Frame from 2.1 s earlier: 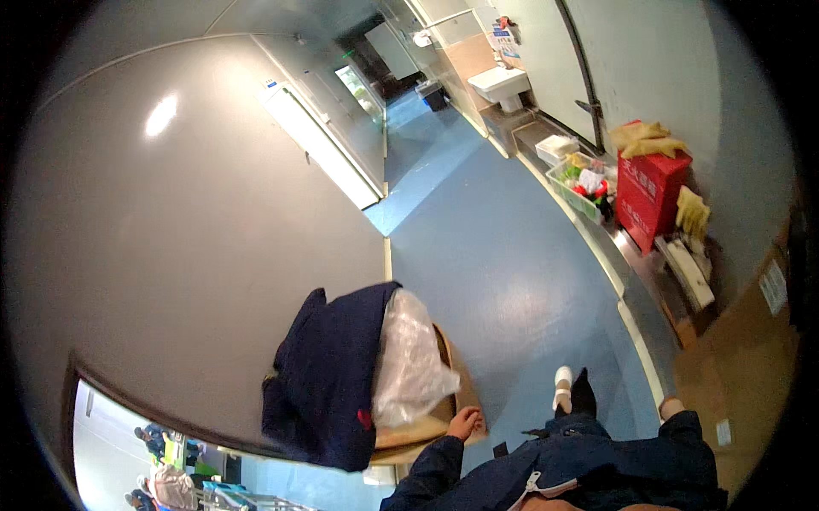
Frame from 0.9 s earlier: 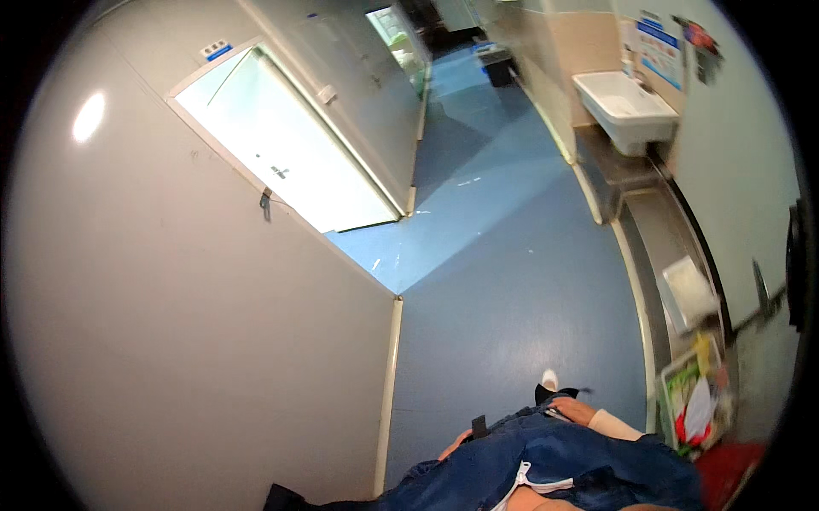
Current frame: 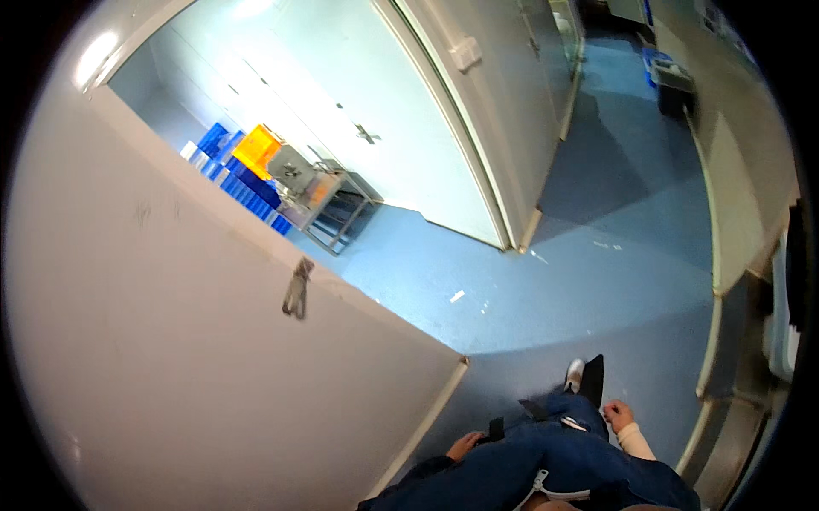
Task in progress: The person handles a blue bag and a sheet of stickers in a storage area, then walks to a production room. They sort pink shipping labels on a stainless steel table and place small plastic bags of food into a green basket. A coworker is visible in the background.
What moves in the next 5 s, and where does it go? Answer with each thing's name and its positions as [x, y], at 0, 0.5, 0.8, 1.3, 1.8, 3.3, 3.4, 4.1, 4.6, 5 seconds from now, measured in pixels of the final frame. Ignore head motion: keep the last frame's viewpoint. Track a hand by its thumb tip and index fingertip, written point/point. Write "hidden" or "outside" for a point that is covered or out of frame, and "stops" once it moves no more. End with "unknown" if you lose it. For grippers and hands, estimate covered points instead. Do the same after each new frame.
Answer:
grey door with metal lever handle: [509, 89] hidden hidden hidden hidden [486, 13] [485, 12] [445, 29] [415, 52] [435, 72]
left hand: [478, 443]/[483, 429] [460, 366]/[465, 369] [462, 362]/[466, 367] [447, 354]/[452, 356] [434, 278]/[438, 282] [545, 66]/[540, 65] [545, 67]/[539, 68] [490, 82]/[488, 83] [452, 102]/[449, 104] [437, 105]/[431, 110]
right hand: [605, 408]/[604, 409] [545, 264]/[546, 266] [492, 235]/[493, 236] [451, 226]/[452, 229] [499, 208]/[499, 212] [620, 117]/[622, 120] [616, 111]/[618, 114] [554, 82]/[554, 85] [500, 76]/[500, 79] [475, 75]/[476, 77]

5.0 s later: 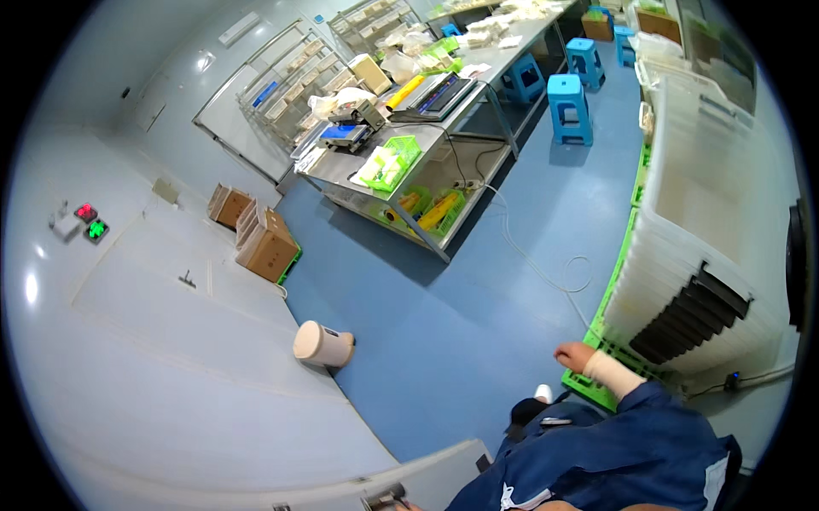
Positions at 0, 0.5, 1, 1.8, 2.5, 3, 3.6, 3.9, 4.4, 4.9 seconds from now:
grey door with metal lever handle: [403, 493] hidden hidden hidden hidden [488, 107] stops
pink form with crumpled shipping label: hidden hidden hidden [469, 66] [474, 75] [491, 66] [502, 78] stops
small white printed label packet: hidden hidden hidden hidden hidden [476, 84] [476, 71] [482, 69] [471, 45] [471, 45]
left hand: [413, 496]/[399, 495] [445, 369]/[445, 372] [439, 184]/[440, 184] [501, 101]/[503, 101] [487, 86]/[489, 87] [480, 87]/[478, 89] [478, 88]/[474, 90] [493, 96]/[488, 97] [493, 84]/[488, 87] [495, 87]/[495, 89]
right hand: [557, 355]/[555, 353] [524, 244]/[524, 245] [582, 181]/[582, 183] [521, 75]/[520, 77] [487, 80]/[489, 83] [509, 68]/[508, 70] [517, 77]/[517, 80] [516, 68]/[514, 68] [499, 82]/[500, 84] [499, 80]/[496, 82]

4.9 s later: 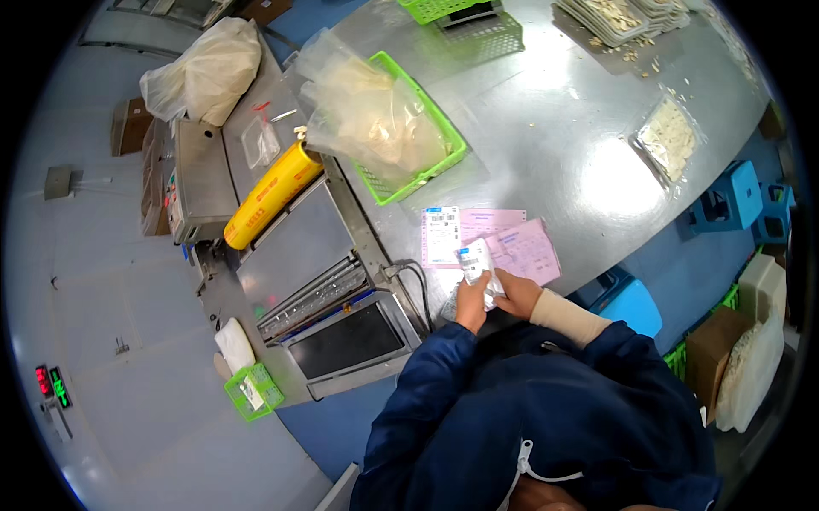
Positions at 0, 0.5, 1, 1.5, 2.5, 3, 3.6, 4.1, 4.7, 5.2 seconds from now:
pink form with crumpled shipping label: [511, 259] [481, 298] [462, 305] [462, 301] [464, 298] [464, 300] [466, 300] [464, 300] [464, 301] [471, 298]
left hand: [487, 274]/[486, 268] [458, 309]/[457, 301] [437, 326]/[429, 317] [440, 324]/[435, 317] [442, 322]/[438, 314] [442, 321]/[437, 315] [443, 321]/[438, 313] stops
right hand: [498, 299]/[495, 278] [539, 276]/[536, 260] [533, 286]/[520, 262] [531, 289]/[519, 262] [540, 269]/[523, 246] [541, 267]/[524, 244] [540, 265]/[522, 246] stops

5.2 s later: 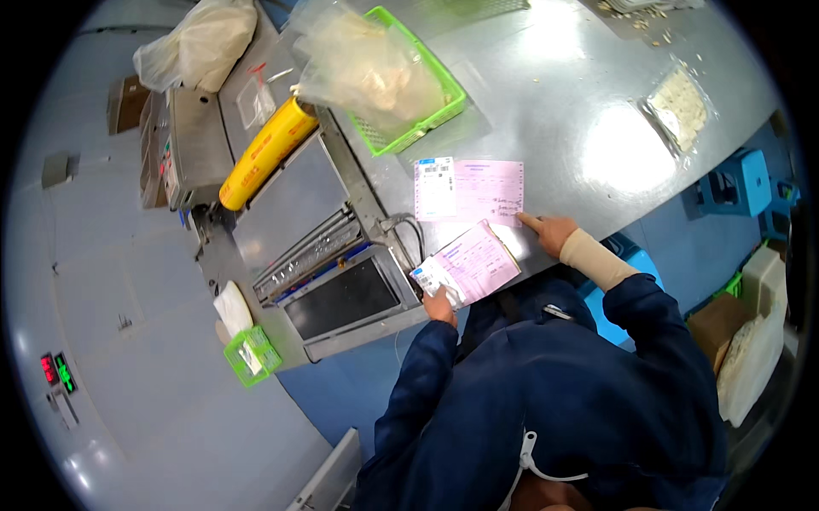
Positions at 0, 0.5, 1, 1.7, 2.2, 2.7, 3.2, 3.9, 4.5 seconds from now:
left hand: [441, 286]/[434, 278] [446, 283]/[439, 275] [445, 283]/[437, 273] [446, 279]/[440, 271] [450, 278]/[444, 271] [447, 278]/[443, 272] [448, 278]/[441, 273] [457, 280]/[433, 273] [511, 285]/[516, 264]
right hand: [541, 233]/[522, 215] [534, 246]/[527, 236] [511, 257]/[508, 247] [510, 253]/[508, 246] [512, 251]/[513, 246] [511, 249]/[514, 246] [514, 250]/[514, 245] [489, 147]/[485, 142] [540, 255]/[522, 249]

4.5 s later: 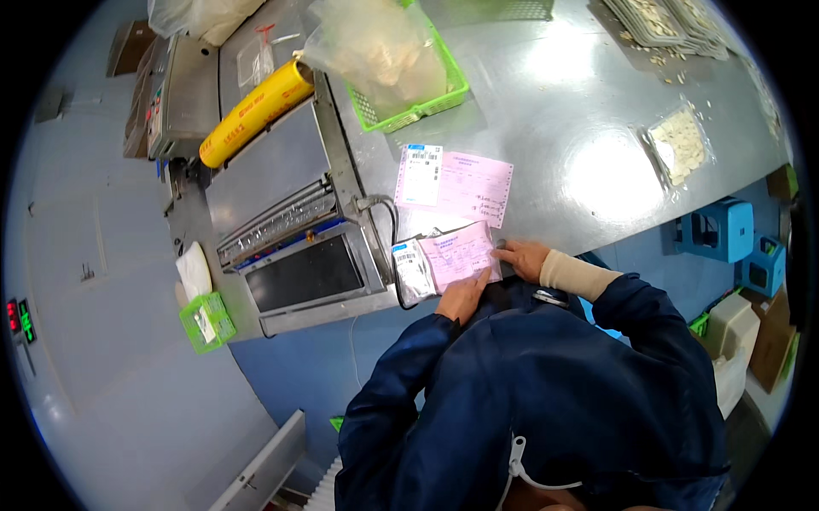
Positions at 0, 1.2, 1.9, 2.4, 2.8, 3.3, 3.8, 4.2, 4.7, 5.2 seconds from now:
pink form with crumpled shipping label: [447, 261] [446, 255] [446, 255] [446, 255] [446, 255] [446, 255] [446, 255] [444, 257] [463, 260] [469, 282]
left hand: [478, 290]/[487, 268] [471, 290]/[483, 265] [481, 289]/[482, 259] [479, 283]/[480, 254] [474, 284]/[482, 257] [478, 277]/[476, 254] [458, 310]/[447, 293] [445, 305]/[440, 293] [439, 285]/[441, 283] [445, 305]/[441, 299]
right hand: [514, 263]/[495, 254] [528, 231]/[513, 212] [595, 170]/[601, 152] [656, 170]/[654, 175] [666, 177]/[658, 173] [533, 223]/[529, 219] [497, 235]/[492, 229] [494, 240]/[487, 236] [508, 245]/[504, 243] [509, 246]/[509, 243]

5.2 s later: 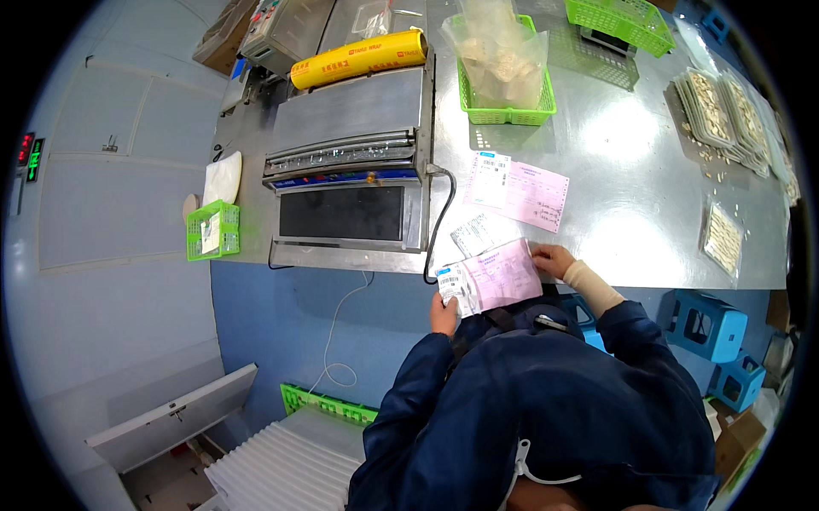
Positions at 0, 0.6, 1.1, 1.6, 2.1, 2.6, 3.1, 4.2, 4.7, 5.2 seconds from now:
pink form with crumpled shipping label: [489, 278] [489, 292] [484, 270] [500, 287] [508, 279] [503, 251] stops
pink form with flat shipping label and handwriting: [517, 190] [517, 190] [517, 190] [517, 190] [517, 190] [517, 194] [513, 196] [525, 221] [517, 210] [523, 200]
small white printed label packet: [475, 236] [467, 240] [518, 216] [488, 264] [468, 278] [474, 265] [466, 263] [439, 282] [446, 290] [459, 257]
left hand: [453, 299]/[451, 292] [456, 307]/[451, 301] [455, 291]/[435, 273] [454, 295]/[453, 272] [462, 280]/[466, 275] [464, 271]/[469, 264] [457, 271]/[457, 261] [433, 292]/[436, 282] [441, 296]/[442, 287] [457, 269]/[455, 259]
right hand: [534, 261]/[534, 260] [482, 248]/[486, 229] [531, 220]/[527, 209] [502, 262]/[496, 250] [492, 244]/[488, 235] [512, 177]/[511, 155] [510, 178]/[511, 162] [516, 204]/[508, 196] [535, 184]/[529, 173] [571, 218]/[571, 217]

